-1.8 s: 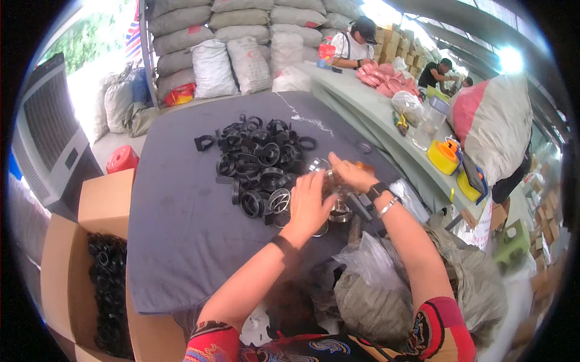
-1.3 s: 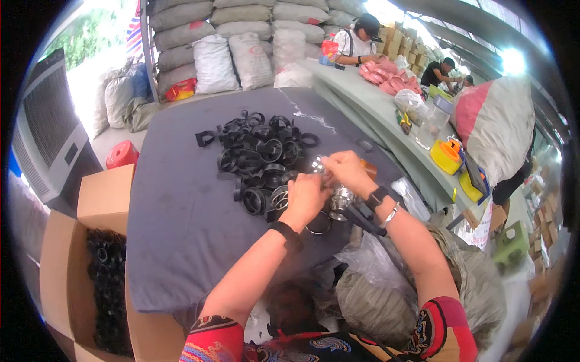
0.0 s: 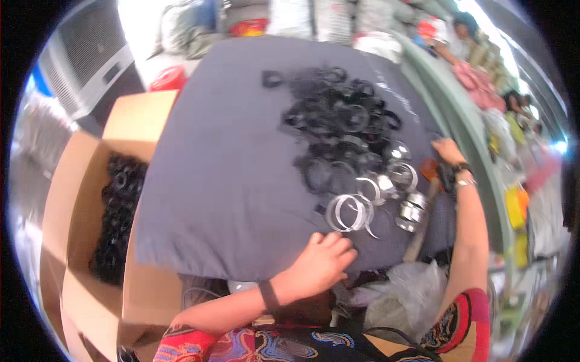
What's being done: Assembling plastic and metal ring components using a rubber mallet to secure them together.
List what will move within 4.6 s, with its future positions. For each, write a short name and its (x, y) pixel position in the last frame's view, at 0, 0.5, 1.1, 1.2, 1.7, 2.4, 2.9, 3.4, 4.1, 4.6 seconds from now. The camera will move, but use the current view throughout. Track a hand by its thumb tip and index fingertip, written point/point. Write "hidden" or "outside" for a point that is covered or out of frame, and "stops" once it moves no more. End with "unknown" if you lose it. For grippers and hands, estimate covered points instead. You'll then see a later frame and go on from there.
olive woven sack: (403, 312) (403, 312) (416, 323) (418, 326) (420, 328) (419, 329) (421, 324) (421, 310) (449, 301) (451, 299)
clear plastic liner bag: (412, 290) (412, 290) (422, 278) (430, 295) (412, 273) (440, 272) (397, 254) (383, 259) (408, 277) (400, 275)
dull grey ring: (437, 140) (454, 215) (444, 344) hidden hidden hidden hidden hidden hidden hidden
left hand: (337, 277)/(349, 253) (344, 271)/(355, 251) (386, 291)/(392, 283) (421, 327)/(430, 323) (399, 340)/(401, 340) (471, 298)/(474, 285) (444, 307)/(455, 291) unknown
right hand: (424, 143)/(428, 147) (453, 166)/(455, 166) (440, 348)/(440, 340) (440, 345)/(439, 339) (446, 301)/(449, 297) outside (425, 340)/(432, 330) (447, 306)/(447, 293) (395, 180)/(386, 165) (396, 191)/(388, 175)

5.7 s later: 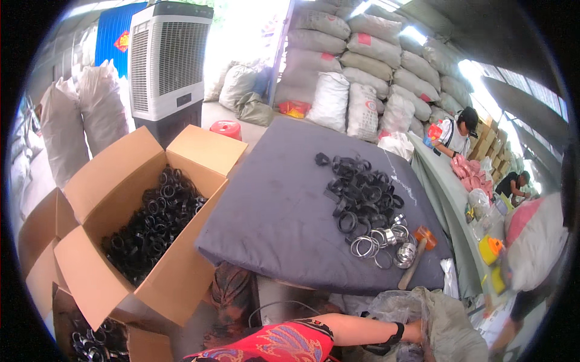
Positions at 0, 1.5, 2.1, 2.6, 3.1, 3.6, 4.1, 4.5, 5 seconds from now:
olive woven sack: (440, 330) (426, 350) stops
clear plastic liner bag: (397, 312) (418, 339) (396, 299) (391, 299) (386, 299) (386, 299) (386, 299) (386, 299) (385, 305)
handful of shiny metal rings: hidden (475, 290) (387, 220) (391, 225) (386, 233) (386, 232) (388, 231) (385, 235) (389, 229)
left hand: (427, 342)/(438, 333) (466, 307)/(464, 262) (391, 235)/(377, 208) (392, 236)/(394, 218) (373, 235)/(387, 232) (368, 233)/(382, 233) (367, 234)/(383, 233) (368, 237)/(380, 237) (370, 238)/(384, 237)
right hand: (403, 259)/(400, 251) (468, 301)/(489, 280) (390, 229)/(401, 212) (397, 229)/(407, 230) (396, 229)/(400, 234) (394, 232)/(397, 236) (398, 232)/(398, 230) (398, 231)/(402, 229) (379, 260)/(387, 237)

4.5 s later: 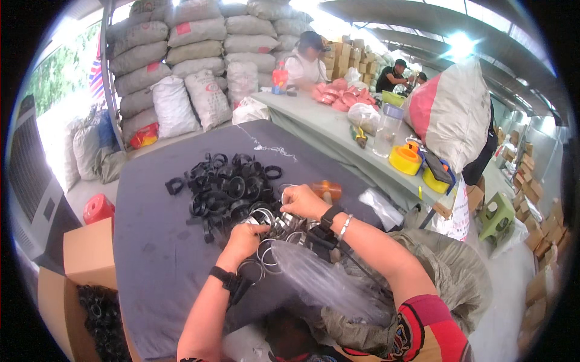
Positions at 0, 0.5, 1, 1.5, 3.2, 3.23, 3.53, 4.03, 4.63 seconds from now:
clear plastic liner bag: (324, 279) (329, 280) (321, 305) stops
black plastic ring with handle: hidden hidden hidden hidden hidden hidden (208, 226) (181, 293) (207, 319)
left hand: (258, 237)/(270, 227) (260, 237)/(273, 224) (263, 237)/(273, 222) (266, 229)/(267, 222) (204, 245)/(200, 237) (205, 244)/(200, 237) (214, 231)/(210, 230) (156, 280)/(165, 288) (224, 343)/(232, 342)
right hand: (284, 208)/(287, 203) (284, 253)/(275, 227) (263, 240)/(265, 231) (262, 229)/(263, 212) (267, 273)/(263, 255) (267, 270)/(263, 253) (267, 275)/(266, 260) (253, 278)/(248, 261) (214, 321)/(214, 322)

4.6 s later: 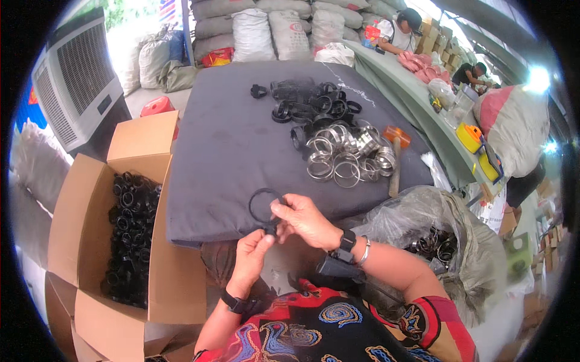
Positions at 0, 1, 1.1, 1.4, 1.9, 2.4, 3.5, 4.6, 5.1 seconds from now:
black plastic ring with handle: (266, 206) (251, 220) (250, 221) (251, 220) (251, 220) (251, 220) (252, 224) (240, 230) (238, 169)
shiny metal ring: (320, 168) (296, 186) (294, 188) (285, 199) (287, 198) (285, 196) (251, 223) hidden (240, 165)
left hand: (270, 238)/(276, 240) (243, 240)/(250, 250) (243, 241)/(249, 251) (243, 241)/(248, 251) (243, 241)/(248, 251) (243, 241)/(248, 251) (244, 238)/(249, 250) (239, 239)/(243, 250) (231, 179)/(222, 187)
right hand: (276, 206)/(272, 210) (305, 169)/(305, 166) (304, 172)/(303, 169) (294, 189)/(296, 187) (292, 213)/(290, 177) (279, 203)/(298, 191) (265, 220)/(239, 224) (226, 227)/(219, 208) (294, 142)/(295, 137)

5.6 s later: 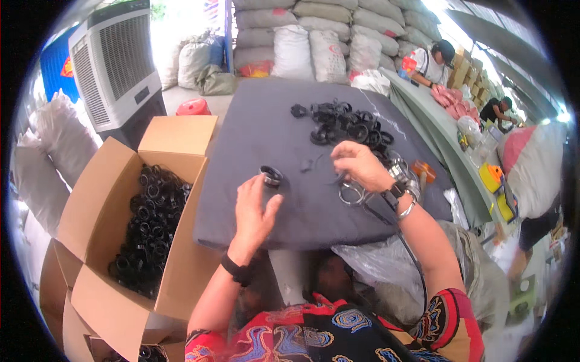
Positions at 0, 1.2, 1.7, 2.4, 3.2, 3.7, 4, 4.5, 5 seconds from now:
black plastic ring with handle: (324, 168) (277, 214) (263, 210) (261, 218) (267, 229) (268, 231) (268, 235) (266, 232) (255, 242)
shiny metal ring: hidden (318, 210) (283, 235) (310, 228) (293, 211) (274, 225) (267, 231) (265, 229) (275, 201)
shiny metal ring: hidden (321, 211) (332, 195) (335, 198) stops
left hand: (279, 198)/(263, 177) (286, 241)/(283, 235) (269, 237)/(261, 238) (259, 240)/(259, 245) (258, 248)/(260, 259) (260, 248)/(263, 258) (262, 249)/(264, 258) (262, 249)/(264, 258) (258, 253)/(261, 259)
right hand: (337, 166)/(334, 159) (326, 221)/(326, 222) (329, 209)/(332, 206) (301, 214)/(301, 210) (303, 217)/(284, 199) (285, 234)/(268, 209) (277, 244)/(259, 218) (267, 243)/(257, 218) (241, 237)/(242, 215)

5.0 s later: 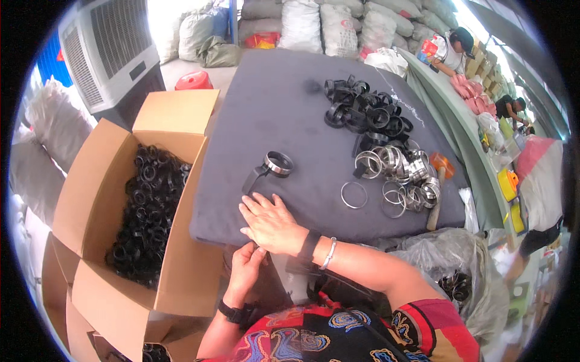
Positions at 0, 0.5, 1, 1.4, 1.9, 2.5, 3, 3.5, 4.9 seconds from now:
black plastic ring with handle: (260, 237) (294, 160) (307, 148) stops
shiny metal ring: (284, 193) (297, 161) (310, 147) stops
shiny metal ring: (353, 195) (353, 195) (353, 195) (353, 195) (352, 194) (341, 200) (294, 234) (287, 238) (311, 158)
black plastic ring with handle: hidden hidden hidden (356, 110) (302, 227) (289, 234) (288, 236) (286, 239) (308, 159)
left hand: (263, 249)/(267, 255) (248, 204)/(239, 191) (269, 206)/(256, 192) (265, 202)/(251, 187) (291, 243)/(292, 250) (275, 249)/(275, 261) (277, 251)/(279, 262) (279, 253)/(280, 262) (269, 202)/(259, 168)
right hand: (245, 232)/(246, 206) (289, 180)/(290, 153) (324, 120)/(330, 113) (350, 99)/(350, 92) (335, 200)/(348, 193) (333, 210)/(350, 194) (307, 244)/(286, 217) (300, 250)/(275, 229) (298, 165)/(309, 147)

